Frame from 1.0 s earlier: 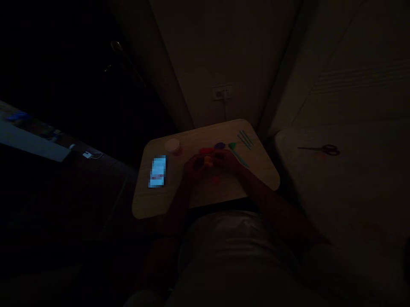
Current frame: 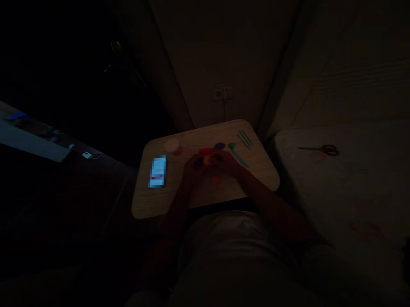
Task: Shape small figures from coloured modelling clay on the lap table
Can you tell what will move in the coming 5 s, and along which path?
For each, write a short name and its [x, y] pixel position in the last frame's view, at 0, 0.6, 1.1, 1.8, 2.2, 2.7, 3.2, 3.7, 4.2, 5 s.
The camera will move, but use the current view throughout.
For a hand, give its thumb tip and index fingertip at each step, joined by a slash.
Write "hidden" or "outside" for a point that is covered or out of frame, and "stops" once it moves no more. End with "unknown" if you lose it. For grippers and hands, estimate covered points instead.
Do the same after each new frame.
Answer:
left hand: [211, 166]/[206, 157] [210, 164]/[206, 162] [206, 160]/[204, 162] [208, 163]/[207, 160] [209, 163]/[206, 159] [210, 163]/[206, 160] [209, 163]/[206, 161] [204, 162]/[203, 160] [209, 164]/[207, 160] [205, 160]/[206, 159]

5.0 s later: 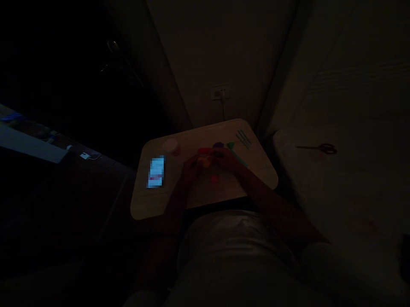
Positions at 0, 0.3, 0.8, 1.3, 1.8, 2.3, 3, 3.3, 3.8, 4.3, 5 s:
left hand: [203, 159]/[205, 159] [202, 159]/[199, 160] [209, 164]/[205, 158] [204, 162]/[203, 159] [204, 162]/[200, 164] [207, 163]/[202, 158] [205, 160]/[202, 162] [206, 162]/[205, 162] [208, 164]/[204, 157] [204, 162]/[198, 164] [202, 159]/[201, 162]
right hand: [207, 158]/[207, 157] [207, 162]/[208, 160] [207, 163]/[210, 158] [206, 166]/[203, 157] [205, 169]/[203, 159] [207, 163]/[205, 156] [206, 164]/[203, 158] [207, 161]/[208, 159] [208, 159]/[208, 158] [205, 169]/[203, 159] [207, 159]/[205, 159]

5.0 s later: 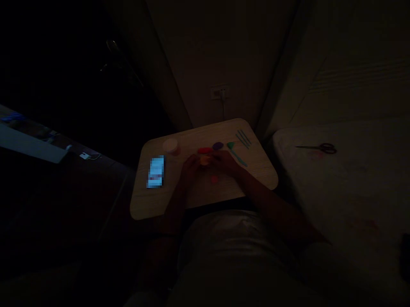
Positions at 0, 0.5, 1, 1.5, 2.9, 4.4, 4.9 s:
left hand: [202, 159]/[201, 162] [209, 162]/[206, 156] [208, 162]/[207, 160] [207, 164]/[204, 167] [207, 162]/[202, 163] [207, 162]/[205, 157] [205, 159]/[204, 157]
right hand: [207, 159]/[204, 159] [206, 160]/[201, 158] [205, 162]/[206, 164] [204, 168]/[202, 163] [206, 163]/[202, 153] [208, 163]/[202, 153] [205, 172]/[199, 152]

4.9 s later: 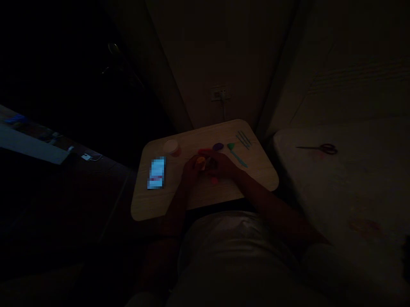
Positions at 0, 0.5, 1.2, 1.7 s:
left hand: [205, 160]/[205, 158] [202, 160]/[205, 158] [210, 171]/[210, 159] [208, 164]/[210, 163]
right hand: [205, 173]/[199, 153] [205, 171]/[199, 156] [206, 164]/[204, 160] [206, 162]/[204, 161]

